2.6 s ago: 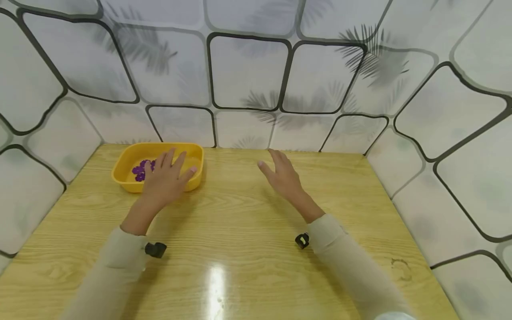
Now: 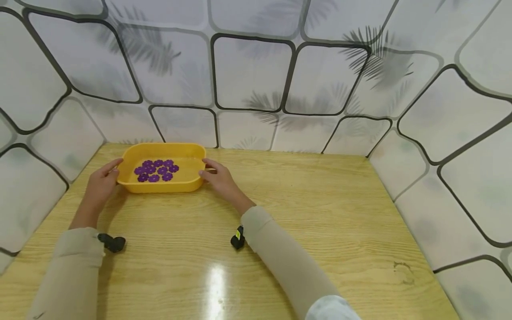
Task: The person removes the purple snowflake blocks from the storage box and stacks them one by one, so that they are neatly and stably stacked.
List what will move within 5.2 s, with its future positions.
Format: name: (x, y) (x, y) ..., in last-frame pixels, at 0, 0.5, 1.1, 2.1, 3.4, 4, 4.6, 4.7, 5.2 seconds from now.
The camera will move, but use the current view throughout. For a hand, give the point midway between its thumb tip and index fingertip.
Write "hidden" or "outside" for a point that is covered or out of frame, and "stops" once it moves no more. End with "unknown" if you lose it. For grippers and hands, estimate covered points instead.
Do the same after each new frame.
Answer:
yellow plastic storage box: (161, 167) (167, 169) (183, 173) (219, 183) (237, 191) stops
left hand: (120, 162) (125, 165) (142, 170) (179, 182) (196, 188) stops
right hand: (201, 165) (207, 167) (224, 174) (259, 183) (277, 192) (277, 190) (256, 178) (251, 178) (241, 182)

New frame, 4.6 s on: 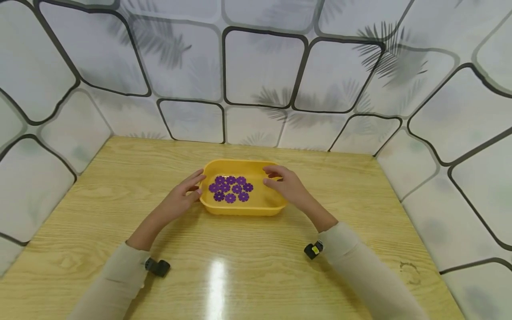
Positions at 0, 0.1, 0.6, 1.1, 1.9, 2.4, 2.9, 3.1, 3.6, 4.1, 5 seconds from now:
purple snowflake block: (248, 188) (248, 188) (248, 188) (248, 188) (249, 187) (249, 187) (248, 185) (247, 185) (245, 182) (255, 173) (301, 178)
right hand: (263, 175) (259, 175) (249, 179) (248, 183) (247, 187) (247, 187) (246, 186) (245, 186) (244, 182) (254, 172) (300, 177)

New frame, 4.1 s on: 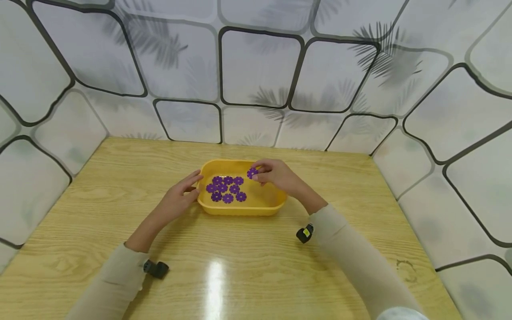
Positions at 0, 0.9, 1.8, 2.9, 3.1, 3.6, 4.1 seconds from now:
purple snowflake block: (252, 172) (298, 178) (301, 190) stops
right hand: (252, 172) (297, 176) (300, 189) (296, 181) (291, 176) (272, 173) (247, 182)

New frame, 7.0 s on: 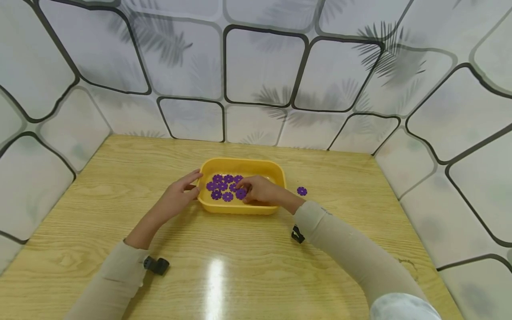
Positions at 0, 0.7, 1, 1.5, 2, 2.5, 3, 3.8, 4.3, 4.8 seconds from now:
purple snowflake block: (242, 193) (239, 191) (238, 188) (250, 179) (278, 174) (297, 180) (303, 186) stops
right hand: (239, 196) (237, 194) (237, 190) (248, 180) (276, 175) (294, 180) (301, 185) (301, 189) stops

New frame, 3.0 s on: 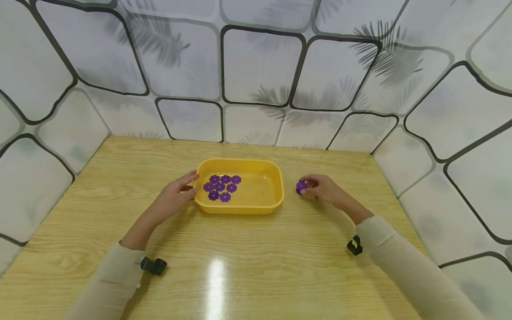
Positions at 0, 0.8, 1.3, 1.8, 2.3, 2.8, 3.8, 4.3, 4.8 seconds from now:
right hand: (299, 185) (300, 188) (300, 190) (300, 189) (300, 189) (298, 175) (244, 178) (235, 185) (230, 187)

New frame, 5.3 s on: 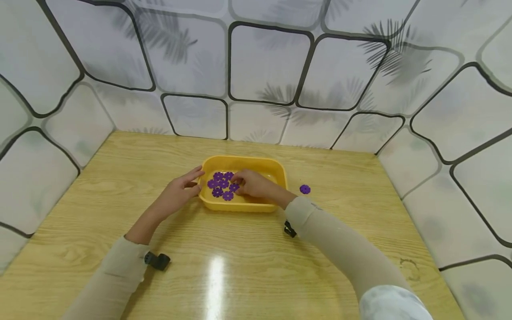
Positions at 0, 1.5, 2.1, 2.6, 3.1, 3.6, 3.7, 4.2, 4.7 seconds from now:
purple snowflake block: (234, 187) (235, 187) (234, 183) (234, 181) (235, 183) (237, 182) (238, 181) (250, 178) (276, 170)
right hand: (232, 188) (234, 186) (234, 182) (234, 181) (236, 184) (236, 182) (236, 182) (248, 177) (275, 170)

